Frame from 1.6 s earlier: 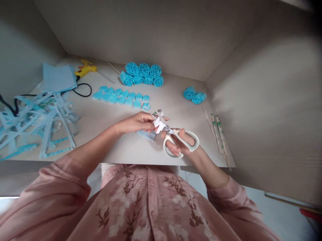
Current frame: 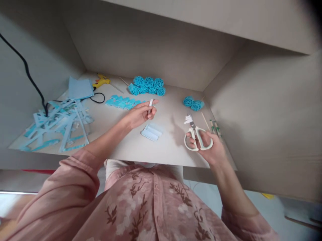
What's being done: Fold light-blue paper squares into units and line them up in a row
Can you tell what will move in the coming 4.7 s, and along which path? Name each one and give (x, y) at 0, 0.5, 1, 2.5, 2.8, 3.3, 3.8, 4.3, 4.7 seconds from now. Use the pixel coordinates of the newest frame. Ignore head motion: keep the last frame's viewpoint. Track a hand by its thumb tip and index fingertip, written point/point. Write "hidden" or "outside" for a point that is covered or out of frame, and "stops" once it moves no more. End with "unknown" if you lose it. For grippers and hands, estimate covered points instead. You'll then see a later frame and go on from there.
roll of white tape: (151, 107) (148, 109) (119, 117) (125, 116) stops
light-blue paper square: (151, 133) (151, 133) (151, 133) (159, 122) (157, 110) (157, 112) (158, 112) (159, 115) (161, 114)
left hand: (153, 106)/(159, 102) (140, 91)/(155, 101) (123, 127)/(129, 121) (158, 124)/(154, 125) (159, 113)/(155, 116) (159, 116)/(156, 122) (161, 117)/(157, 123) (158, 118)/(155, 123) (160, 115)/(156, 119)
right hand: (203, 129)/(193, 132) (196, 133)/(191, 132) (191, 130)/(187, 128) (161, 120)/(161, 113) (169, 114)/(167, 107) (164, 118)/(164, 118) (166, 117)/(166, 115) (164, 117)/(164, 109) (163, 118)/(161, 111)

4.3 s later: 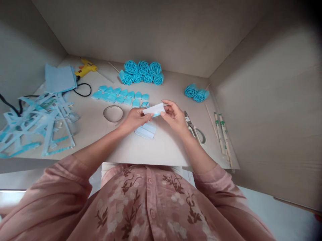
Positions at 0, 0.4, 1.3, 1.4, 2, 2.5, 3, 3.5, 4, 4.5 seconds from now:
light-blue paper square: (154, 110) (156, 109) (154, 109) (154, 109) (153, 109) (155, 110) (155, 110) (158, 111) (159, 117) (159, 118)
right hand: (160, 112)/(161, 102) (158, 114)/(157, 105) (160, 118)/(155, 114) (158, 118)/(156, 119) (157, 114)/(158, 115) (158, 113)/(158, 106) (158, 116)/(158, 102) (155, 117)/(157, 103) (158, 114)/(159, 112) (157, 115)/(156, 111)

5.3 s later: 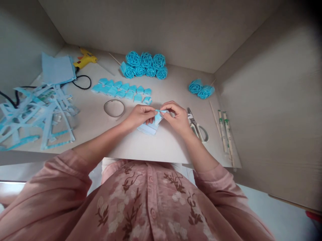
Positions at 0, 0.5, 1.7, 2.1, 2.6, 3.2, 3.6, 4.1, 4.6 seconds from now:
light-blue paper square: (159, 116) (159, 116) (160, 113) (162, 111) (161, 113) (161, 111) (159, 109) (157, 105) (159, 106)
left hand: (158, 113)/(156, 118) (159, 111)/(156, 116) (158, 110)/(158, 113) (158, 109)/(157, 114) (160, 112)/(156, 116) (159, 111)/(154, 116) (159, 108)/(153, 115) stops
right hand: (161, 112)/(160, 111) (164, 113)/(158, 112) (158, 114)/(160, 117) (160, 111)/(162, 113) (160, 111)/(165, 117) (158, 112)/(164, 116) (164, 107)/(162, 106) (159, 113)/(158, 113) (160, 111)/(162, 106)

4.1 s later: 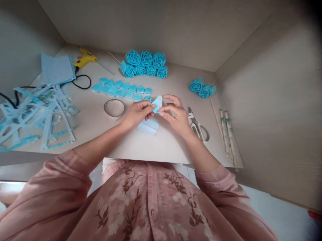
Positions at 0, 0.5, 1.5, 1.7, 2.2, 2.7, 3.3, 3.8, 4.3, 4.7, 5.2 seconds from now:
light-blue paper square: (157, 104) (159, 105) (160, 115) (159, 113) (158, 112) (158, 112) (156, 111) (158, 112) stops
small strip of white tape: hidden hidden hidden hidden hidden hidden hidden hidden (192, 115) (195, 113) (164, 112)
left hand: (160, 105)/(152, 113) (160, 107)/(153, 115) (161, 116)/(155, 120) (162, 114)/(156, 117) (162, 112)/(155, 116) (160, 112)/(154, 117) (158, 112)/(153, 115) (159, 113)/(155, 116) stops
right hand: (159, 113)/(158, 113) (160, 110)/(163, 105) (161, 110)/(160, 111) (163, 111)/(157, 111) (163, 111)/(155, 111) (162, 109)/(163, 114) (172, 102)/(173, 106) (191, 120)/(191, 117) (196, 114)/(194, 116) (200, 113)/(196, 114) (168, 113)/(163, 112)

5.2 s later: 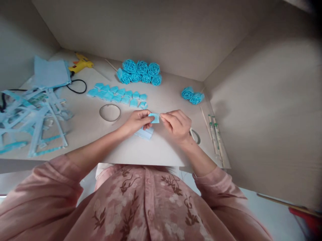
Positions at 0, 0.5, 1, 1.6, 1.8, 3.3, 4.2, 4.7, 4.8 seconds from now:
light-blue paper square: (154, 118) (153, 117) (153, 119) (152, 117) (152, 118) (151, 112) (152, 114) (154, 115) (154, 116)
small strip of white tape: (159, 116) (155, 115) (154, 116) (153, 117) (154, 120) hidden hidden (156, 124) (156, 124)
left hand: (156, 118)/(151, 122) (156, 117)/(151, 121) (154, 118)/(151, 122) (153, 116)/(151, 121) (153, 115)/(150, 121) (151, 109)/(146, 115) (154, 114)/(149, 122) (156, 116)/(151, 122) (156, 117)/(151, 123)
right hand: (162, 118)/(158, 117) (158, 121)/(154, 120) (155, 124)/(151, 123) (156, 122)/(156, 118) (155, 124)/(154, 120) (158, 132)/(155, 126) (157, 128)/(152, 120) (161, 122)/(154, 120) (161, 122)/(154, 120)

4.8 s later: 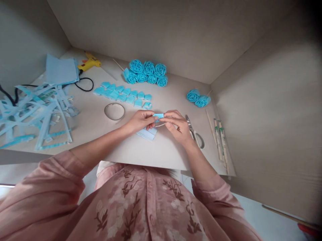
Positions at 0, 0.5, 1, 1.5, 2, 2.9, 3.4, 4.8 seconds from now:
small strip of white tape: (160, 125) (160, 125) (169, 113) (163, 117) (160, 115) (159, 115) (158, 114) hidden
right hand: (165, 123)/(158, 121) (165, 123)/(158, 121) (172, 117)/(166, 113) (165, 120)/(161, 117) (162, 122)/(158, 120) (165, 119)/(161, 118) (157, 126)/(156, 120) (160, 119)/(158, 109)

